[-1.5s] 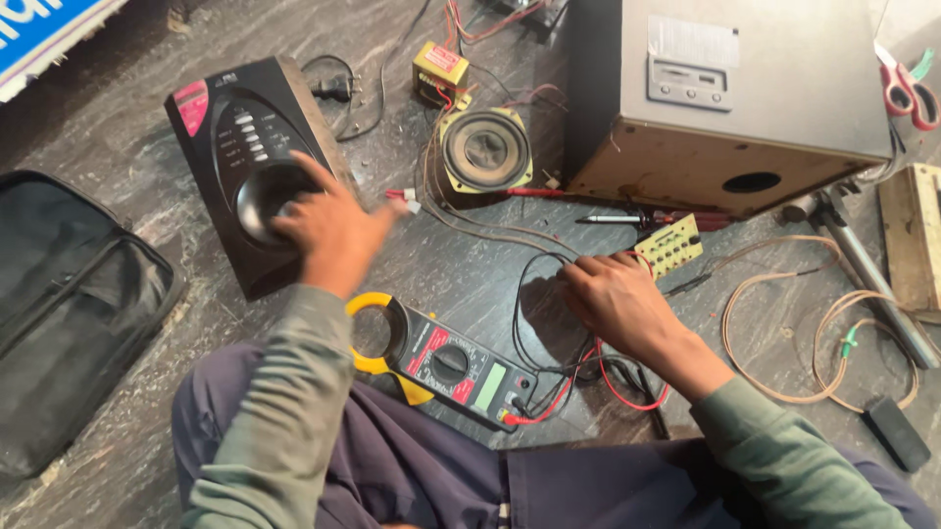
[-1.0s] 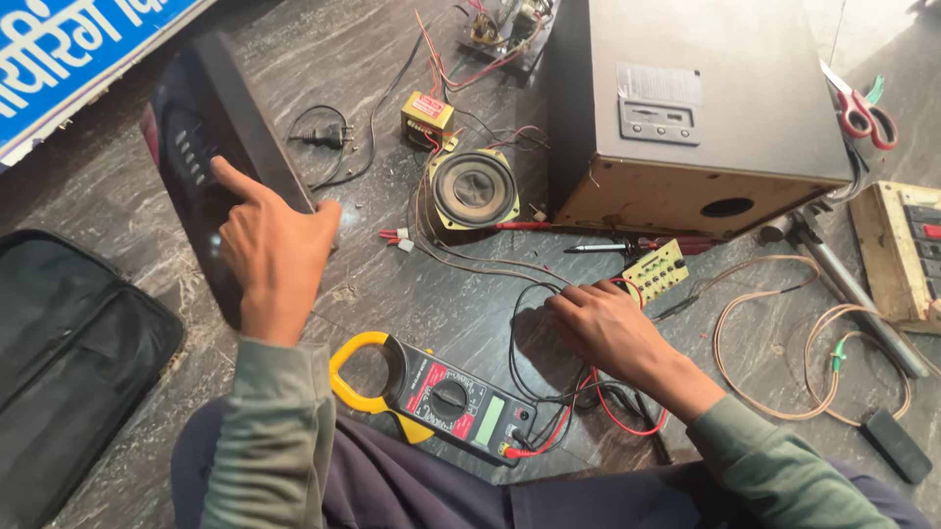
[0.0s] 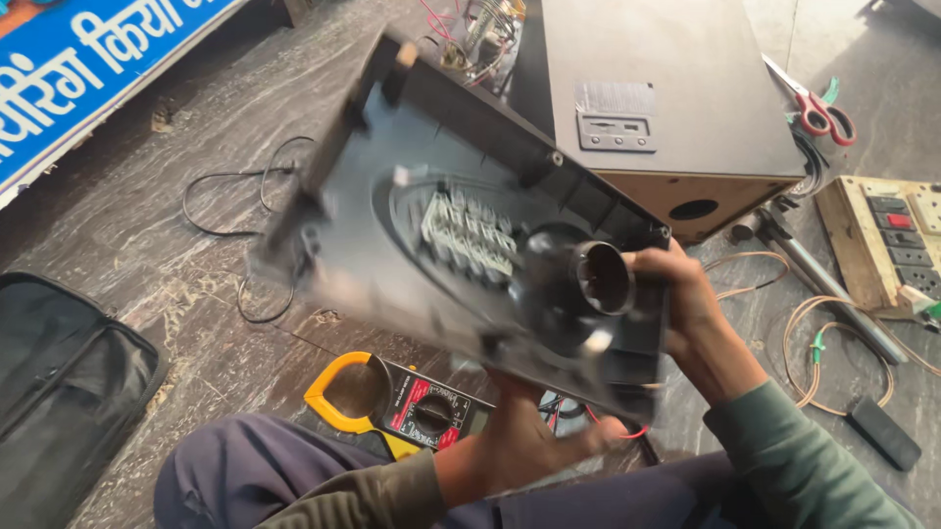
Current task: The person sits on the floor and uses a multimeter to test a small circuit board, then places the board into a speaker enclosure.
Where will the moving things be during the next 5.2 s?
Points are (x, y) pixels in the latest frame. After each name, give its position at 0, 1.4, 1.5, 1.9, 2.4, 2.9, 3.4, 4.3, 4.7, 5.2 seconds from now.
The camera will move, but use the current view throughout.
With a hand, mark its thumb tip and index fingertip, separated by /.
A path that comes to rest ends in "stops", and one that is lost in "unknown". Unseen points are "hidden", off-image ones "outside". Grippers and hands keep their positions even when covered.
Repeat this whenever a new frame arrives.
black plastic speaker front panel: (470, 242) (587, 357) (587, 354) (583, 349) (585, 347) (582, 348) (594, 338) (606, 300) stops
small yellow and green circuit board: hidden (635, 275) (634, 273) (631, 270) (644, 256) (634, 250) (608, 242) (610, 240) (624, 245) (606, 245)
left hand: (608, 422)/(594, 353) (547, 427)/(557, 412) (546, 425)/(556, 410) (545, 421)/(544, 368) (558, 426)/(541, 393) (566, 428)/(542, 404) (564, 409)/(536, 374) (595, 371)/(563, 345) (597, 372)/(564, 303) (597, 351)/(558, 276)
right hand: (638, 247)/(621, 234) (676, 308)/(684, 246) (650, 295)/(664, 239) (634, 285)/(657, 233) (651, 247)/(657, 222) (645, 226)/(649, 214) (636, 244)/(626, 227) (631, 241)/(635, 225) (641, 248)/(639, 208) (605, 277)/(606, 215)

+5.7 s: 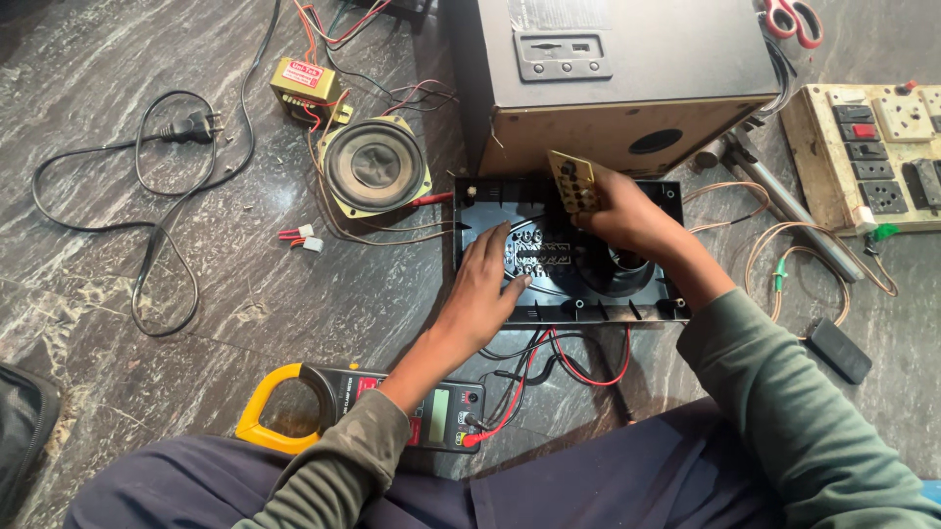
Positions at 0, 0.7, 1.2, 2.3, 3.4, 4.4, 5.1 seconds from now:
small yellow and green circuit board: (575, 185) (577, 178) (582, 176) (534, 208) (596, 160) (549, 244) (550, 244)
left hand: (526, 279)/(503, 222) (531, 285)/(511, 228) (535, 283)/(514, 231) (497, 249)/(472, 190) (534, 325)/(531, 326) (543, 325)/(546, 322) (547, 322)/(546, 321)
right hand: (578, 222)/(567, 171) (570, 177)/(588, 167) (581, 174)/(604, 172) (546, 255)/(527, 184) (612, 177)/(595, 160) (570, 254)/(540, 234) (570, 278)/(537, 216)

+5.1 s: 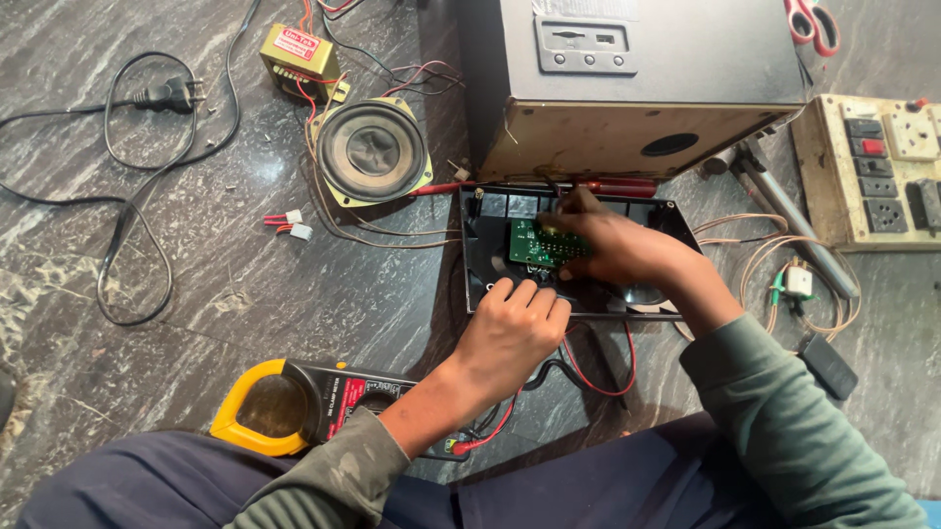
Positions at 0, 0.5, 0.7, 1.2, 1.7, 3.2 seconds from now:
small yellow and green circuit board: (548, 242) (552, 244) (556, 248) (556, 246) (556, 249) (542, 217)
left hand: (542, 324)/(542, 324) (546, 325)/(536, 305) (560, 335)/(507, 273) (551, 327)/(507, 262) (552, 327)/(515, 310) (528, 323)/(522, 321)
right hand: (567, 279)/(536, 212) (574, 280)/(537, 218) (585, 281)/(536, 218) (579, 283)/(539, 219) (583, 274)/(537, 219) (551, 265)/(560, 191)

